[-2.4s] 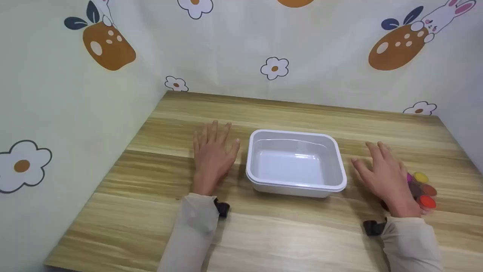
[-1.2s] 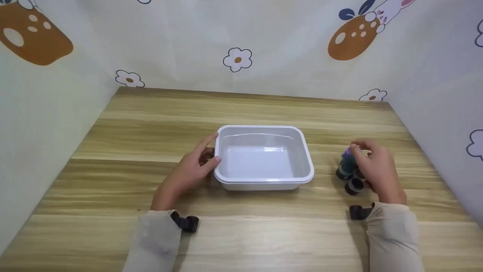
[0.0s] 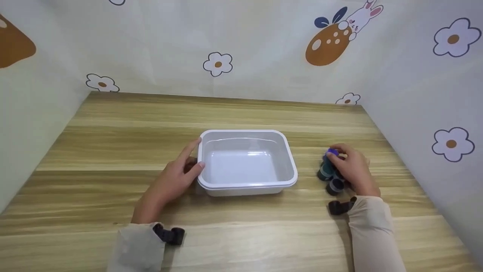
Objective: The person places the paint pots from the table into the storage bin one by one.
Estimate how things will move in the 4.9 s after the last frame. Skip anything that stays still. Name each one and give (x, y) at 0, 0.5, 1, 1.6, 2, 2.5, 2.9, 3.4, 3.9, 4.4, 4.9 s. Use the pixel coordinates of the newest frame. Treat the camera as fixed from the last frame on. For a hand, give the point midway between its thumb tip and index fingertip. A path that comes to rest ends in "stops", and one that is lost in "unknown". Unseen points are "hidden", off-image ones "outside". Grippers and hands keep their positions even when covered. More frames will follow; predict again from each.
blue paint pot: (332, 153) (332, 154) (331, 154) (331, 154) (331, 154) (333, 151) (333, 147) (318, 133) (285, 119) (244, 121) (219, 145)
right hand: (327, 152) (331, 153) (330, 153) (330, 155) (331, 155) (331, 151) (331, 146) (318, 133) (284, 119) (242, 123) (216, 147)

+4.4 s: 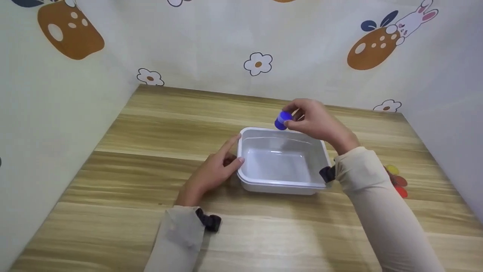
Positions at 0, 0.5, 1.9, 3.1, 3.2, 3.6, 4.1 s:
blue paint pot: (283, 120) (256, 141) (252, 153) stops
right hand: (281, 121) (253, 143) (257, 142) (370, 163) (369, 166) (362, 173) (360, 172)

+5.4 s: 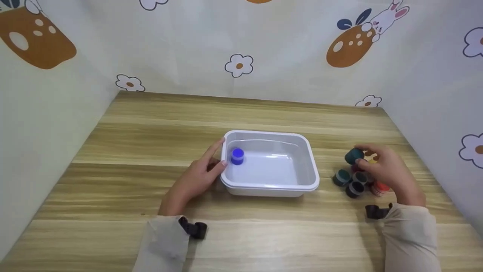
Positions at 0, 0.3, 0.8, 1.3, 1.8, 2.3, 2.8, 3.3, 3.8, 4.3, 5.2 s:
teal paint pot: (354, 156) (342, 144) (300, 130) (263, 137) (254, 150) (251, 158) stops
right hand: (352, 156) (341, 145) (300, 132) (262, 139) (251, 152) (248, 159) (247, 158) (285, 131) (360, 140) (346, 163) (338, 178)

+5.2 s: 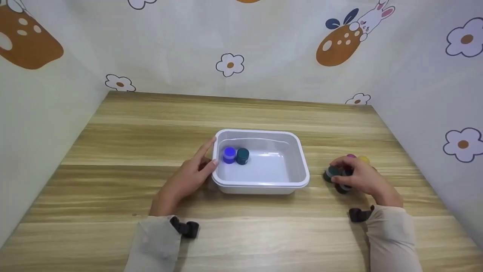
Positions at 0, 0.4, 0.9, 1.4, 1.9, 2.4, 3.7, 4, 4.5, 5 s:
dark green paint pot: (331, 174) (331, 173) (332, 171) (317, 150) (282, 148) (263, 156) (257, 156) stops
right hand: (329, 175) (328, 175) (329, 171) (315, 152) (279, 150) (258, 159) (306, 138) (339, 153) (349, 159) (347, 160)

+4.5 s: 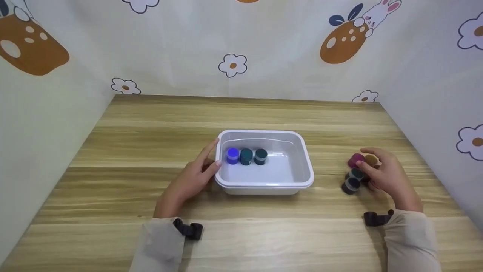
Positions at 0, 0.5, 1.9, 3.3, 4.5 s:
magenta paint pot: (356, 160) (356, 160) (353, 153) (275, 156) (274, 156)
right hand: (356, 158) (353, 160) (351, 153) (271, 160) (353, 149)

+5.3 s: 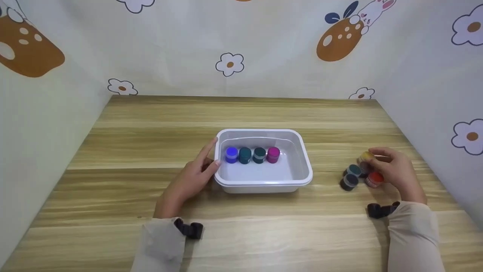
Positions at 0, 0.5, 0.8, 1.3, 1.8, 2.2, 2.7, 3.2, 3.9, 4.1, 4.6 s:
yellow paint pot: (365, 158) (365, 158) (365, 158) (369, 152) (339, 145) (297, 148) (249, 159) (234, 165) stops
right hand: (364, 157) (364, 158) (364, 159) (370, 151) (338, 143) (296, 148) (245, 161) (229, 167) (231, 166) (245, 154) (310, 142)

